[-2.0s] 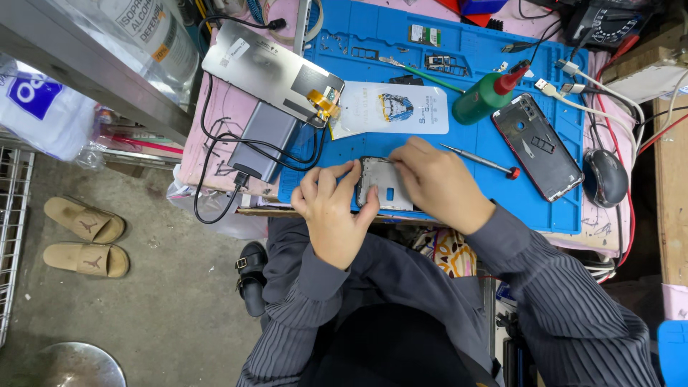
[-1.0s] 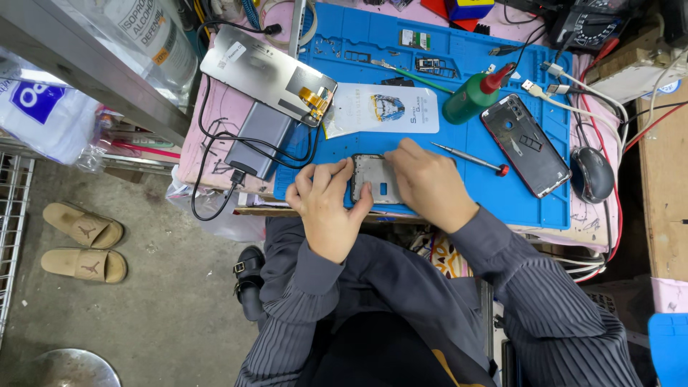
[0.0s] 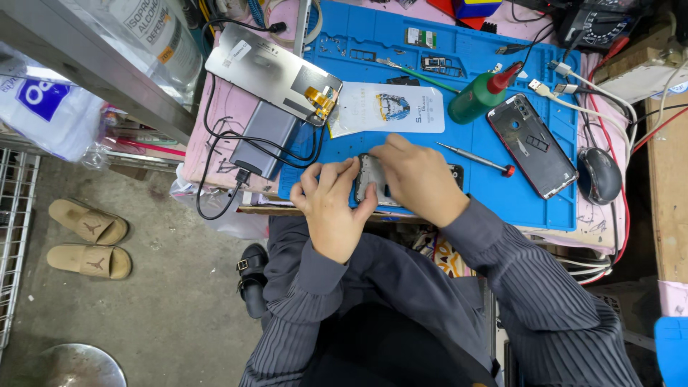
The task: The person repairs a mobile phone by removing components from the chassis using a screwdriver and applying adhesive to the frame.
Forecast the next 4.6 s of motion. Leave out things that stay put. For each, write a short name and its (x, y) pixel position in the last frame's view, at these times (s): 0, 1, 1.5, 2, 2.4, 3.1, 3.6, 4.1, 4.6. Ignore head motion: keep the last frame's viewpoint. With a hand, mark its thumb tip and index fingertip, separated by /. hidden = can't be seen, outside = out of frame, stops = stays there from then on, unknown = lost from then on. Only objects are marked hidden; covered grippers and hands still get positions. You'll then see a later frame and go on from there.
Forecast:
silver and black phone chassis: (385, 187) (402, 186) (402, 186) (402, 185) (403, 185) (397, 185) (381, 188) (392, 194) (394, 189)
right hand: (388, 164)/(374, 154) (406, 168)/(397, 158) (409, 169)/(394, 158) (407, 168)/(394, 156) (409, 169)/(395, 157) (402, 170)/(387, 157) (388, 170)/(372, 155) (386, 170)/(370, 157) (391, 168)/(383, 156)

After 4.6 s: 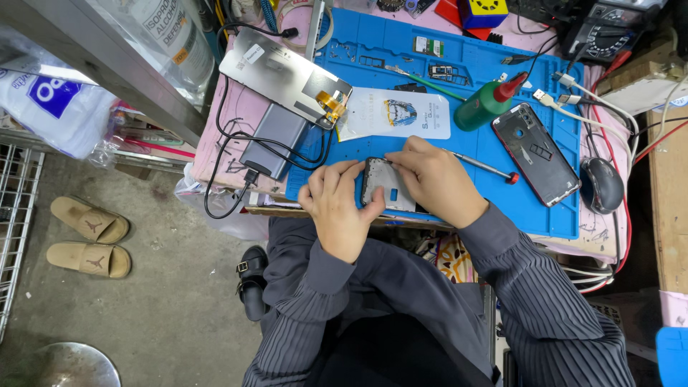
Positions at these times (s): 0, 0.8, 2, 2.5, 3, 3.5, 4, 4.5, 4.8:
silver and black phone chassis: (400, 189) (393, 192) (416, 190) (413, 191) (412, 192) (413, 190) (410, 190) (389, 187) (416, 194)
left hand: (381, 189)/(361, 165) (379, 190)/(359, 164) (432, 222)/(441, 187) (430, 217)/(437, 188) (433, 216)/(439, 189) (431, 214)/(437, 189) (429, 220)/(436, 193) (431, 221)/(433, 198) (431, 222)/(446, 195)
right hand: (398, 168)/(389, 157) (391, 179)/(378, 169) (466, 179)/(459, 167) (473, 183)/(458, 167) (446, 190)/(436, 170) (449, 188)/(440, 167) (439, 184)/(429, 164) (410, 181)/(398, 165) (491, 173)/(483, 157)

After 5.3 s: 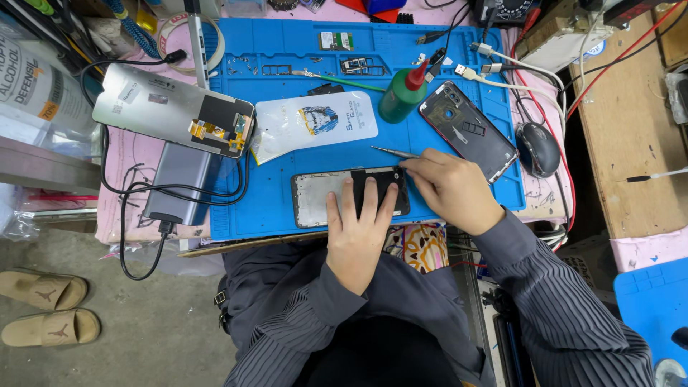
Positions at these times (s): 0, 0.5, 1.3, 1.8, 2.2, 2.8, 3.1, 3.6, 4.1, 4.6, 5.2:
right hand: (412, 174)/(403, 164) (410, 172)/(401, 162) (415, 175)/(399, 160) (411, 174)/(394, 158) (395, 181)/(380, 161) (362, 178)/(347, 167) (363, 178)/(349, 166) (412, 167)/(402, 151) (403, 179)/(390, 162) (398, 181)/(384, 163) (398, 174)/(385, 162)

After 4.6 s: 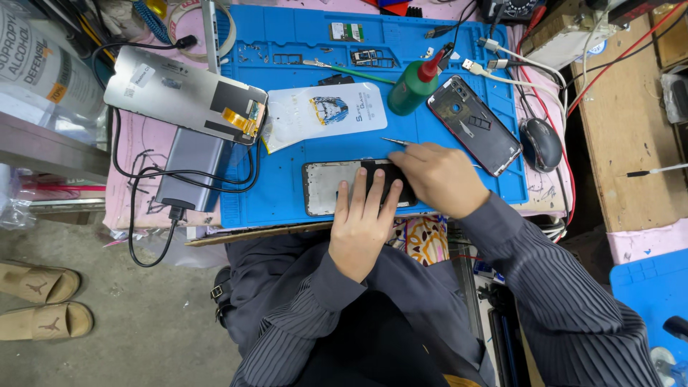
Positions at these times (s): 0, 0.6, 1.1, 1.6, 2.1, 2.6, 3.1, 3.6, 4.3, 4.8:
left hand: (386, 212)/(396, 179) (387, 215)/(394, 182) (386, 211)/(393, 183) (387, 215)/(395, 185) (386, 213)/(393, 182) (385, 213)/(392, 183) (385, 209)/(391, 188) (397, 224)/(385, 186) (356, 199)/(348, 177) (355, 202)/(352, 186)
right hand: (405, 173)/(392, 156) (405, 167)/(393, 154) (405, 161)/(396, 155) (395, 158)/(394, 153) (392, 159)/(387, 155) (394, 162)/(387, 153) (361, 165)/(353, 158) (413, 191)/(398, 180) (410, 164)/(403, 156) (412, 163)/(403, 155)

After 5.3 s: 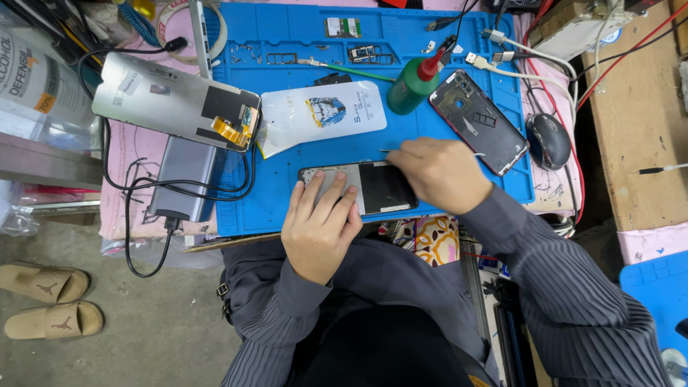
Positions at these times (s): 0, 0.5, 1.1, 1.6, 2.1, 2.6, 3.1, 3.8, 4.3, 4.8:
silver and black phone chassis: (359, 189) (358, 191) (361, 191) (360, 191) (361, 190) (356, 192) (375, 188) (364, 184) (363, 179) (382, 138)
small metal scraping blade: hidden hidden hidden hidden hidden (398, 221) (410, 208) (426, 191) (440, 191) (445, 165)
left hand: (351, 204)/(351, 187) (350, 205)/(351, 189) (352, 206)/(351, 190) (352, 206)/(352, 191) (353, 205)/(352, 192) (398, 235)/(396, 223) (380, 195)/(368, 151) (373, 216)/(366, 156) (369, 205)/(356, 154) (356, 161)/(356, 154)
right hand: (406, 169)/(392, 157) (390, 174)/(377, 161) (390, 151)/(380, 144) (398, 168)/(389, 160) (383, 139)/(374, 130) (411, 230)/(402, 219) (429, 168)/(421, 154) (428, 199)/(427, 183) (427, 201)/(430, 176) (441, 169)/(441, 156)

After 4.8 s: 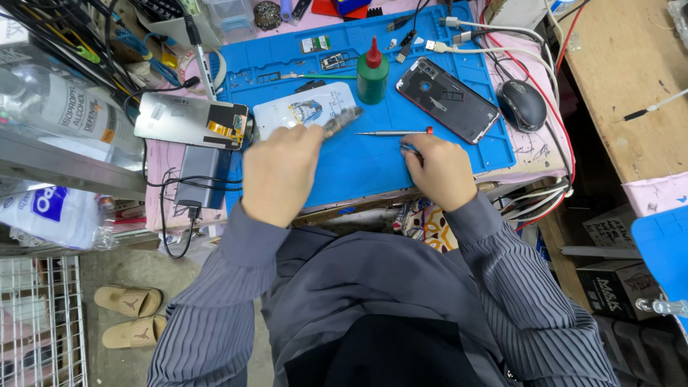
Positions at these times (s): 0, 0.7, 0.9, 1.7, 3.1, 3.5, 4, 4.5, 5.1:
silver and black phone chassis: (331, 126) (336, 165) (335, 167) (323, 168) (327, 171) (330, 179) (329, 185) stops
left hand: (315, 149)/(312, 142) (325, 175)/(322, 160) (331, 190)/(324, 156) (318, 179)/(303, 146) (317, 181)/(309, 148) (316, 185)/(317, 154) (314, 182)/(317, 157) stops
right hand: (405, 152)/(403, 141) (410, 136)/(415, 123) (414, 129)/(418, 122) (315, 128)/(309, 122) (320, 129)/(313, 124) (327, 135)/(323, 130) (333, 137)/(328, 134) stops

